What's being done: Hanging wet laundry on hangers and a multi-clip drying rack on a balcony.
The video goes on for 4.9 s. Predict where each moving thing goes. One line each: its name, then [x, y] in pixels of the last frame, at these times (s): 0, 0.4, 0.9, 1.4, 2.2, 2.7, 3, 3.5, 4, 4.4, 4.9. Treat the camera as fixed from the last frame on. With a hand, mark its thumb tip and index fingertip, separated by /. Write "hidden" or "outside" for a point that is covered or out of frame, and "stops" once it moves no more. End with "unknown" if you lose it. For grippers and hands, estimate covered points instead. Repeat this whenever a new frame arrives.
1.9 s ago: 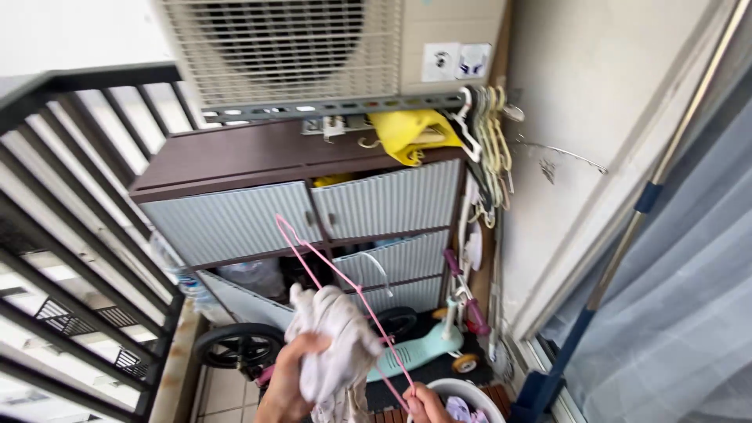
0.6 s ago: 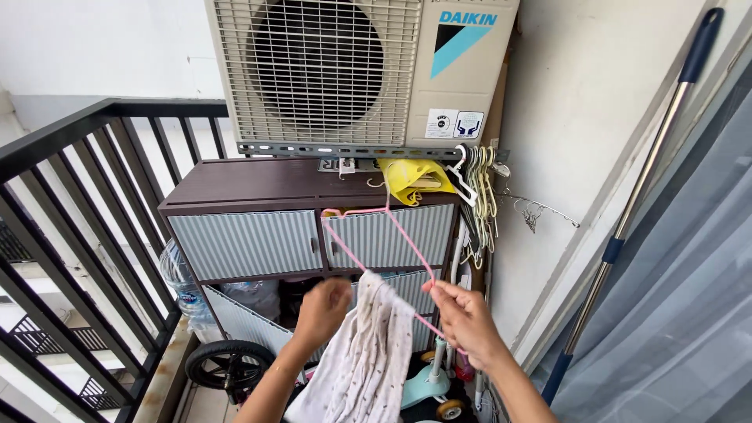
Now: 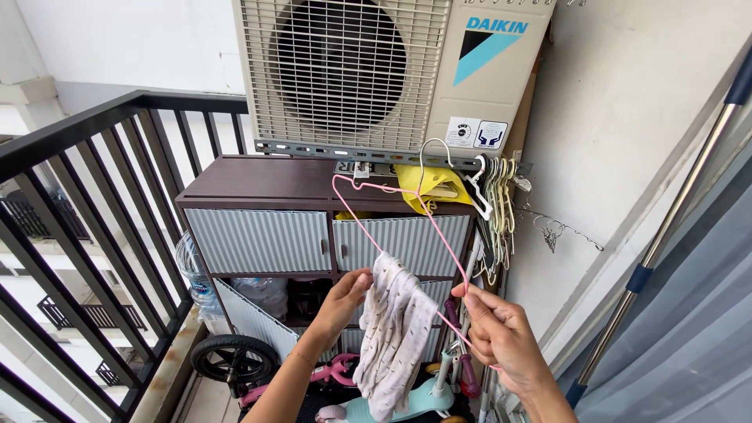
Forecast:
bright pink wire hanger: [417, 249] [404, 248] [382, 236] [382, 262] [427, 273] [361, 243] [379, 223] [389, 226] [402, 205] [418, 194] [453, 149]
white patterned cloth: [391, 335] [386, 336] [377, 323] [387, 333] [365, 319] [332, 298] [362, 271] [375, 279] [413, 290] [429, 288] [452, 231]
left hand: [360, 277]/[367, 271] [387, 252]/[395, 263] [384, 251]/[374, 261] [379, 310]/[366, 299] [282, 226]/[283, 235] [393, 339]/[376, 318] [375, 305]/[370, 295] [410, 306]/[409, 295] [323, 229]/[305, 225] [316, 210]/[315, 223] [374, 131]/[372, 151]
right hand: [469, 301]/[450, 297] [467, 302]/[452, 301] [428, 291]/[432, 292] [408, 262]/[419, 298] [483, 279]/[499, 315] [393, 238]/[404, 271] [394, 212]/[396, 242] [403, 219]/[398, 241] [438, 200]/[445, 227] [487, 186]/[488, 214] [544, 128]/[540, 150]

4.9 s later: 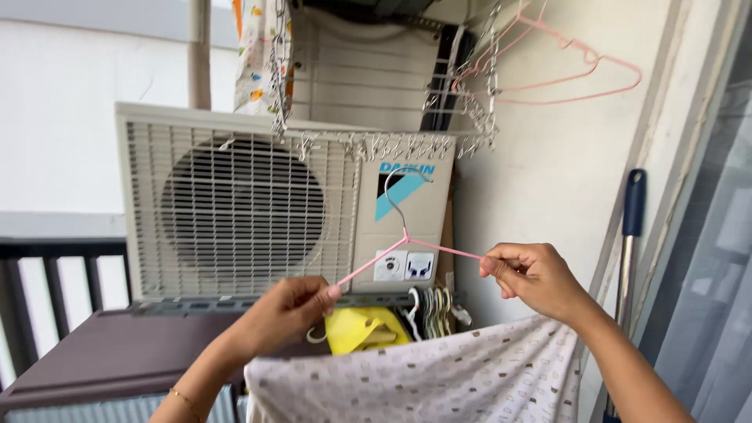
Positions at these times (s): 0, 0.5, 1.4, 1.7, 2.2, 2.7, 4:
bright pink wire hanger: [409, 288] [497, 215] [595, 177] [570, 128] [524, 75] [513, 79] [492, 87]
white patterned cloth: [423, 382] [533, 344] outside [660, 217] [554, 169] [543, 172] [524, 201]
pair of pale pink hangers: [546, 65] [546, 65] [546, 65] [508, 91] [484, 96] [485, 96] [511, 95]
left hand: [328, 279]/[323, 296] [517, 228]/[531, 241] [524, 115]/[513, 81] [524, 112]/[516, 110] [484, 112]/[478, 120] [486, 114]/[482, 121] [496, 121]/[496, 93]
right hand: [485, 263]/[484, 281] [511, 194]/[493, 230] [663, 157]/[680, 166] [627, 107]/[639, 114] [540, 58]/[546, 56] [525, 69]/[529, 69] [627, 50]/[626, 48]

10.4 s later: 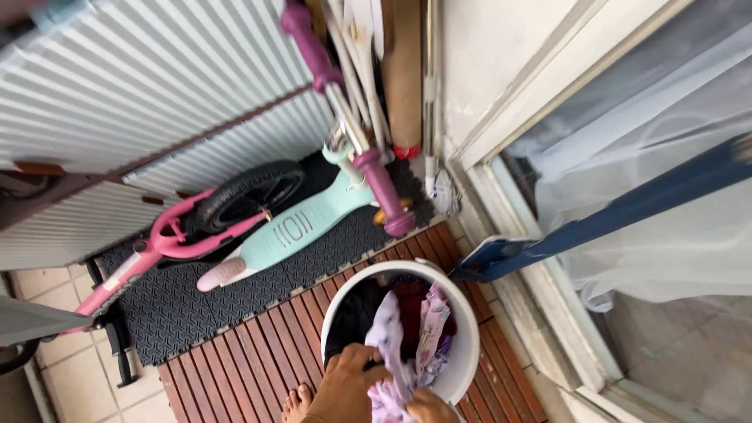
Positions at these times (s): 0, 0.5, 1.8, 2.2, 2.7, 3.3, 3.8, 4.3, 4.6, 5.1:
lilac cartoon-print garment: [388, 364] [419, 388] hidden hidden hidden hidden hidden hidden hidden hidden
left hand: [366, 387]/[387, 370] outside unknown

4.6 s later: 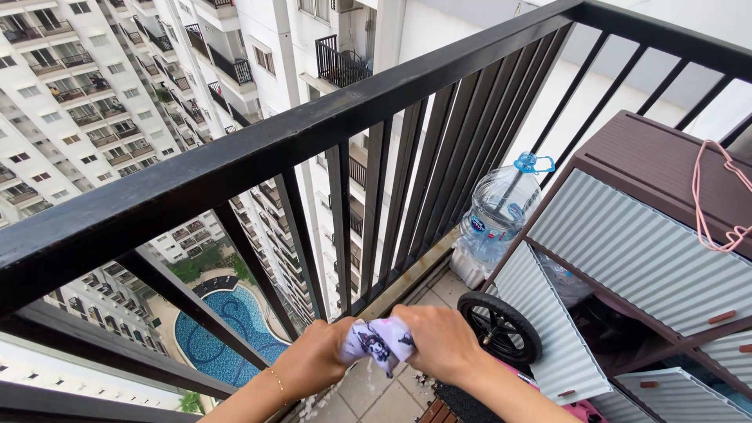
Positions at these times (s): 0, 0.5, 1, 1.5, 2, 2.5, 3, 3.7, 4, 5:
lilac cartoon-print garment: [378, 341] [374, 313] [404, 329] [367, 364] [406, 385] [389, 345] [397, 328] [385, 343] [444, 380] outside
left hand: [359, 356]/[361, 338] [379, 309]/[386, 342] [404, 303]/[406, 306] [378, 324]/[334, 311] [360, 344]/[370, 328] [409, 397]/[386, 405] [428, 361]/[405, 397] [382, 373]/[365, 351] [441, 378]/[438, 342] outside
right hand: [407, 352]/[400, 332] [367, 282]/[376, 285] [387, 346]/[385, 336] [377, 318]/[349, 358] [413, 410]/[406, 405] [416, 346]/[412, 327] [392, 292]/[402, 300] [405, 346]/[417, 322] [472, 413]/[461, 359] outside

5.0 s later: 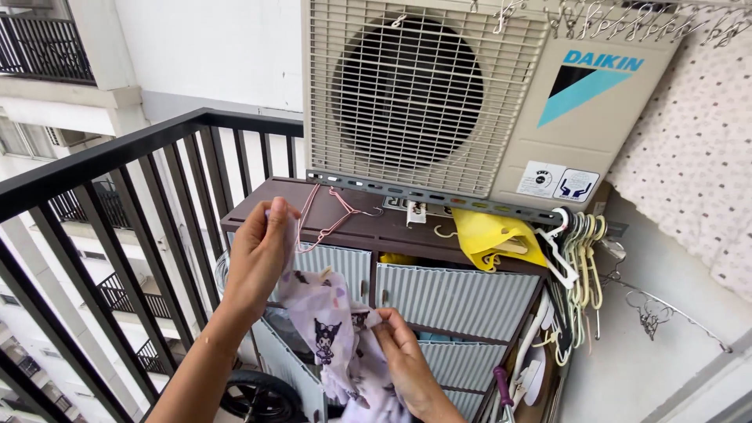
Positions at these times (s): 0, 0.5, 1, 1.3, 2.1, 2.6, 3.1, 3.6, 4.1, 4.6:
lilac cartoon-print garment: [335, 341] [439, 354] [421, 311] [421, 315] [416, 217] [494, 164] [536, 79] [535, 52] [546, 54] [532, 40]
left hand: [277, 202]/[299, 219] [439, 311]/[452, 250] [373, 286]/[385, 262] [418, 313]/[410, 262] [418, 227]/[422, 210] [448, 149]/[446, 149] [498, 15]/[487, 37] outside [524, 17]/outside outside
right hand: [372, 325]/[362, 321] [441, 308]/[445, 281] [456, 293]/[451, 285] [421, 268]/[418, 272] unknown

